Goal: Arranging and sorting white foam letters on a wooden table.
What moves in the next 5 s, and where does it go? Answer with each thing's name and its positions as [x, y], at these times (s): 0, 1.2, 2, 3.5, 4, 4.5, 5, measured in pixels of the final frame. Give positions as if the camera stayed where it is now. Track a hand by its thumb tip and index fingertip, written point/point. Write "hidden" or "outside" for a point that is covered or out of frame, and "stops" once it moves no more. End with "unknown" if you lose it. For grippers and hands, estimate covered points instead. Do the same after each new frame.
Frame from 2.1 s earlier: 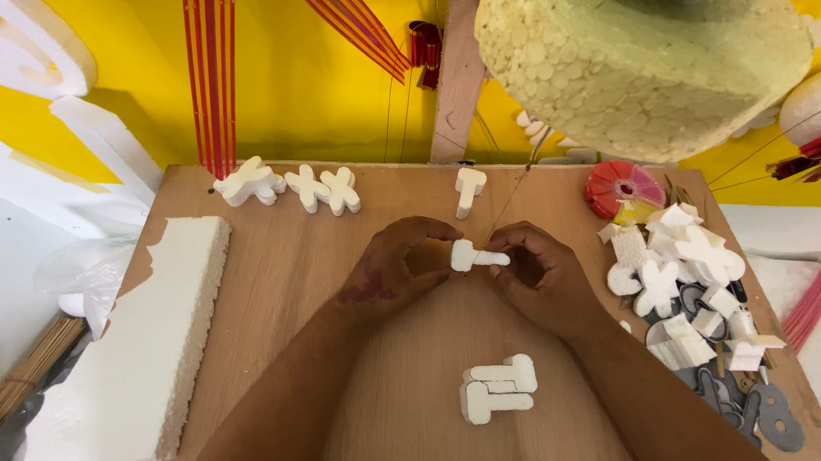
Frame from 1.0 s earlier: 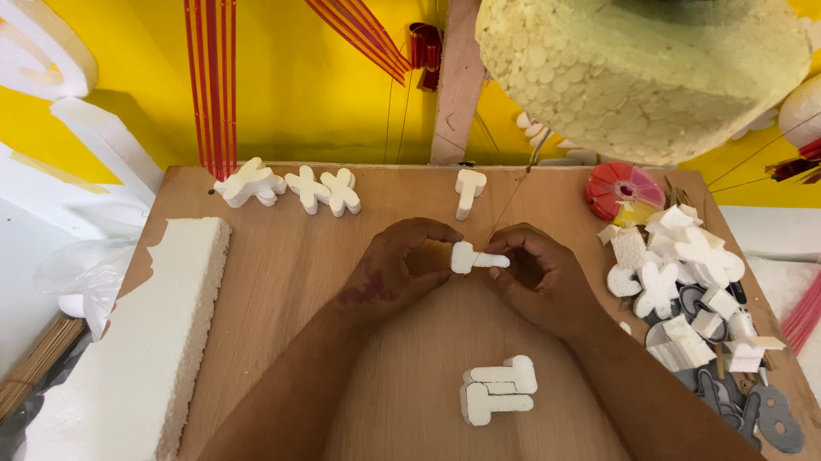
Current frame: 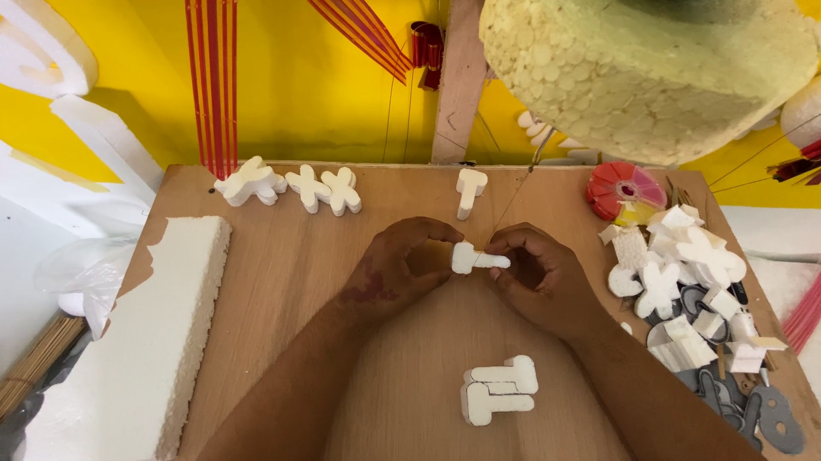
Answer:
white foam letter T: [476, 259] [478, 241] [479, 210] [472, 248] stops
left hand: [446, 270]/[461, 235] [446, 254]/[456, 218] [451, 249]/[467, 221] [438, 257]/[455, 238] [436, 262]/[452, 240] stops
right hand: [490, 269]/[488, 252] [498, 250]/[498, 225] [498, 233]/[484, 219] [489, 261]/[487, 232] [487, 266]/[486, 239] stops

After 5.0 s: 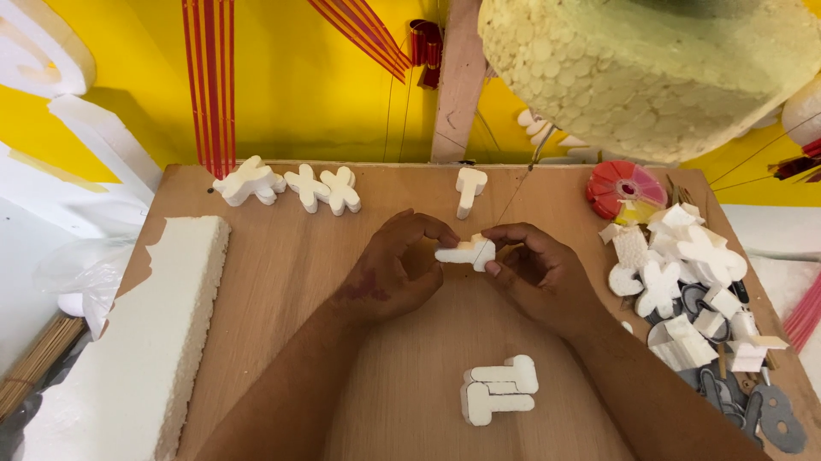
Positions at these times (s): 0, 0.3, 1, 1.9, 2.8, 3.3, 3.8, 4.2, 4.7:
right hand: [487, 271]/[485, 241] [485, 269]/[484, 240] [485, 272]/[485, 242] [487, 271]/[486, 243] [485, 270]/[485, 241] [489, 268]/[485, 240] [489, 260]/[478, 239] [496, 248]/[483, 229] [490, 256]/[478, 236]

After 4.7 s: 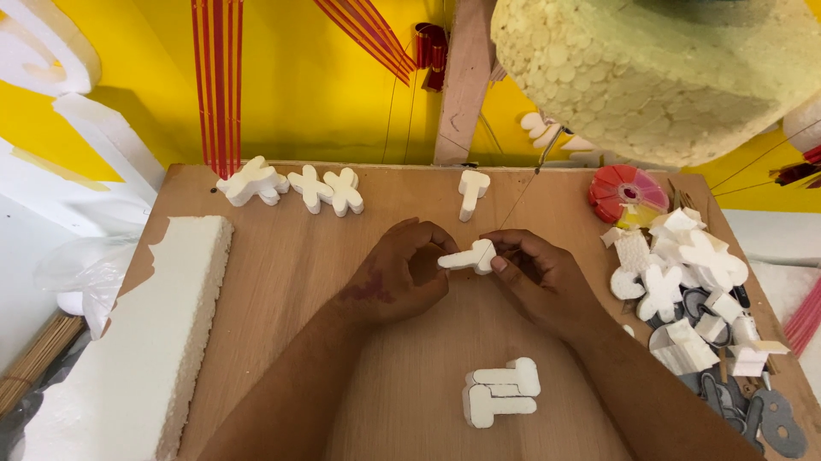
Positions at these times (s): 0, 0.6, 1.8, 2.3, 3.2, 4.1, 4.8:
white foam letter T: [472, 257] [471, 260] [471, 261] [473, 262] [472, 262] [473, 249] [471, 238]
left hand: [445, 272]/[455, 251] [441, 275]/[454, 253] [441, 276]/[455, 254] [440, 278]/[454, 254] [442, 278]/[454, 254] [438, 265]/[455, 244] [443, 244]/[452, 224]
right hand: [493, 258]/[481, 239] [492, 261]/[480, 243] [489, 263]/[479, 244] [491, 263]/[479, 244] [491, 262]/[481, 245] [498, 253]/[485, 231] [503, 249]/[492, 226]

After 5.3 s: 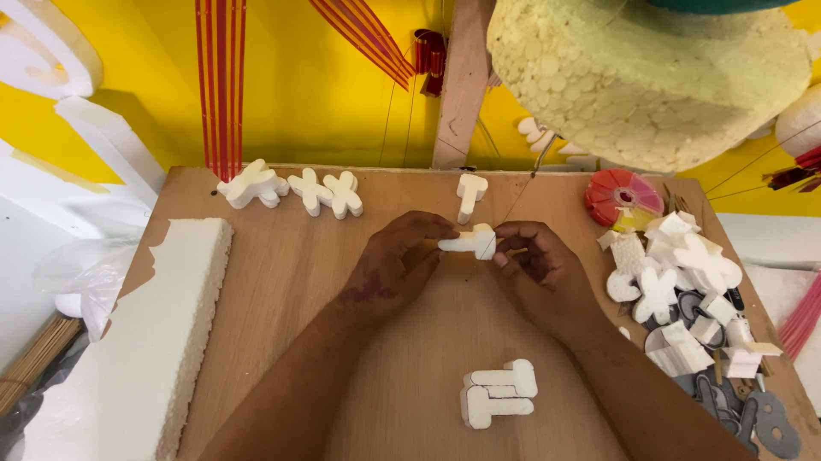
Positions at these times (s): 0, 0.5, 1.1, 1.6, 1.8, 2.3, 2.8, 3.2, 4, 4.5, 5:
white foam letter T: [472, 242] [473, 241] [475, 242] [476, 235] [476, 237] [472, 242] [467, 240] [472, 238] [499, 222] [488, 234] [490, 236]
left hand: [441, 253]/[459, 232] [441, 248]/[455, 222] [435, 239]/[452, 223] [444, 258]/[451, 231] [443, 257]/[450, 230] [435, 247]/[446, 223] [434, 246]/[439, 225] [443, 246]/[453, 227] [439, 249]/[454, 223] [442, 263]/[479, 236] [438, 270]/[477, 233]
right hand: [498, 251]/[496, 225] [496, 257]/[496, 227] [498, 259]/[499, 229] [502, 257]/[501, 233] [501, 256]/[502, 234] [491, 264]/[493, 229] [491, 263]/[490, 229] [504, 246]/[494, 227] [511, 253]/[522, 221] [495, 260]/[502, 232] [495, 259]/[500, 232]

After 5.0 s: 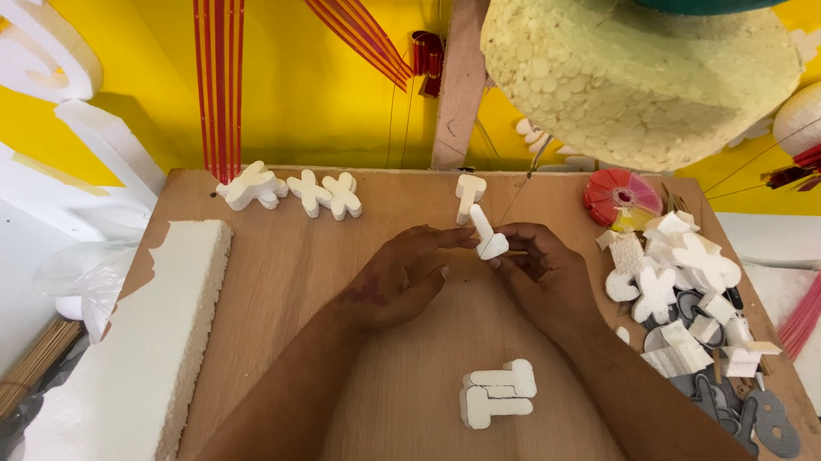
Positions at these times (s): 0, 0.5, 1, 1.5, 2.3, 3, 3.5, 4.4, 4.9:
white foam letter T: [489, 236] [524, 209] [497, 219] [499, 206] [503, 196] stops
white foam letter T: [468, 195] [468, 195] [468, 195] [468, 195] [469, 196] [457, 212] [469, 224] [466, 241] [466, 243]
left hand: [437, 270]/[475, 233] [424, 254]/[449, 215] [423, 251]/[444, 219] [425, 250]/[443, 219] [441, 241]/[453, 197] [432, 226]/[431, 208] [446, 237]/[444, 218] [430, 227]/[436, 212] [438, 247]/[444, 231]
right hand: [494, 259]/[498, 231] [533, 237]/[520, 212] [544, 237]/[541, 204] [516, 259]/[487, 229] [506, 252]/[467, 216] [503, 230]/[495, 216] [486, 241]/[479, 243] [487, 242]/[481, 223] [482, 247]/[476, 230]

